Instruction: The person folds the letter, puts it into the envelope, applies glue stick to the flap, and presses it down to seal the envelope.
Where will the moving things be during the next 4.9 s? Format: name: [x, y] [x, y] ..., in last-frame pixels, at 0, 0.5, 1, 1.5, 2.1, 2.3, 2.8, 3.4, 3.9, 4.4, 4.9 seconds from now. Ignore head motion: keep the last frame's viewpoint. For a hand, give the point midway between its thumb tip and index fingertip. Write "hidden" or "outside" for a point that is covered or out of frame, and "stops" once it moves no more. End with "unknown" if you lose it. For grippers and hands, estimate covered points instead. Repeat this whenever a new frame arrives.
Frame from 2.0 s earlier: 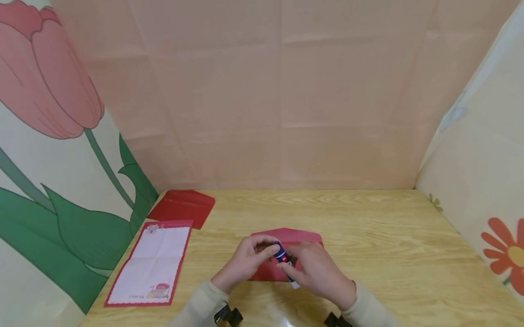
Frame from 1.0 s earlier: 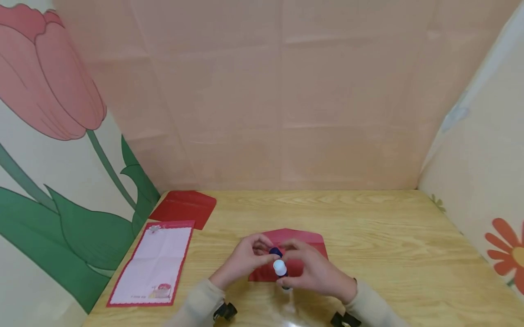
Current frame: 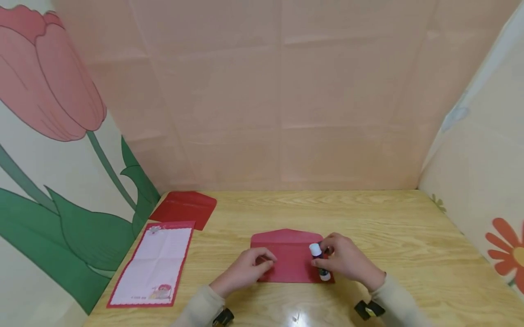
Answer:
glue stick: [320, 262] [351, 257] [356, 261] [355, 257] [337, 233] [321, 233] [271, 236] [260, 237] [263, 238] [269, 240] [289, 238]
left hand: [285, 261] [270, 255] [272, 266] [277, 283] [279, 288] stops
right hand: [326, 261] [360, 254] [364, 261] [360, 254] [341, 233] [327, 236] [277, 240] [265, 241] [269, 241] [275, 242] [296, 243]

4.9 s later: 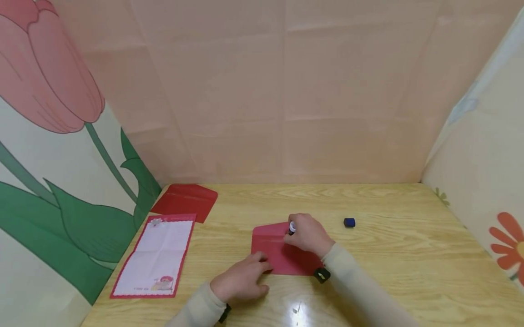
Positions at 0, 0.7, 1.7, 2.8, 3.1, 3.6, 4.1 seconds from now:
glue stick: [291, 232] [311, 222] [275, 222] [298, 221] [313, 223] [297, 224] [304, 223]
right hand: [297, 236] [316, 227] [282, 223] [305, 226] [319, 227] [304, 225] [311, 227]

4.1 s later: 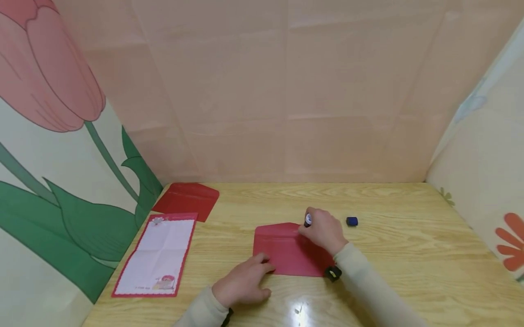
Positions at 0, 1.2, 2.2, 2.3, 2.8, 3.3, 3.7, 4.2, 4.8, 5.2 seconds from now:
glue stick: [307, 223] [312, 215] [285, 250] [282, 251] [274, 252] [274, 251] [278, 251] [281, 253] stops
blue glue stick cap: [352, 221] [352, 221] [352, 221] [352, 221] [350, 222] [348, 223] [308, 221] [285, 231] [284, 237] [282, 235]
left hand: [283, 282] [284, 280] [300, 256] [298, 256] [290, 257] [289, 257] [293, 256] [296, 258] stops
right hand: [314, 227] [321, 212] [299, 249] [307, 246] [355, 224] [353, 226] [315, 223] [294, 232] [290, 237] [289, 237]

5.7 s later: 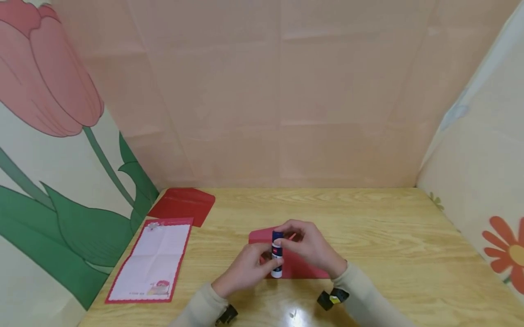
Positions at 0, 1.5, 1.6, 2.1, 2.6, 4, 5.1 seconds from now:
glue stick: [278, 258] [358, 228] stops
blue glue stick cap: [278, 236] [360, 218] stops
left hand: [292, 259] [266, 241] [266, 242] [267, 244] [267, 244] [275, 257] [284, 261]
right hand: [284, 237] [366, 216] [369, 217] [371, 219] [361, 211] [297, 258] [308, 256]

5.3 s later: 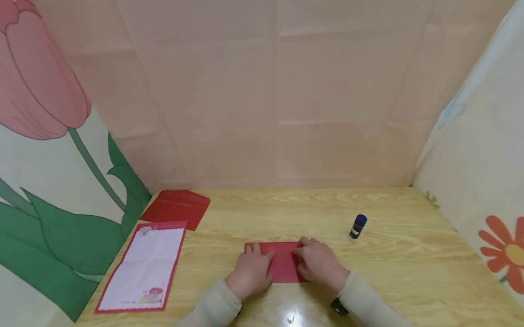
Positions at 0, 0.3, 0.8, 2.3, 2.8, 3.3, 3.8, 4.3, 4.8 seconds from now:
left hand: [281, 265] [276, 266] [273, 269] [282, 271] [288, 270] [285, 271] [268, 262] [274, 257] [284, 263]
right hand: [306, 259] [309, 261] [314, 261] [318, 249] [301, 252] [303, 251] [305, 252] [308, 243] [304, 252]

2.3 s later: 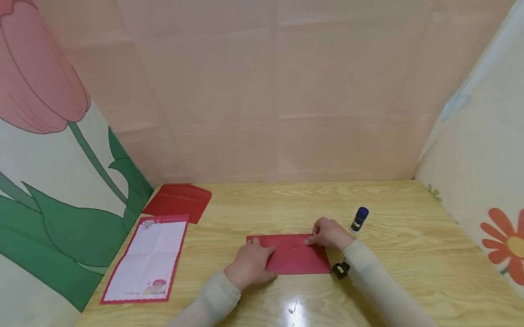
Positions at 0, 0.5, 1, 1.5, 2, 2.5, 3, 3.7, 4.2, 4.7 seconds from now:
red envelope: [287, 253] [286, 254] [287, 254] [286, 254] [287, 254] [286, 256] [285, 268] [284, 272] [286, 267] [284, 257]
left hand: [284, 263] [290, 262] [287, 263] [270, 255] [276, 249] [286, 256] [283, 251] [286, 261] [279, 256] [271, 242]
right hand: [320, 242] [303, 244] [305, 244] [307, 245] [310, 236] [306, 244] [301, 251] [299, 257] [305, 252] [313, 243]

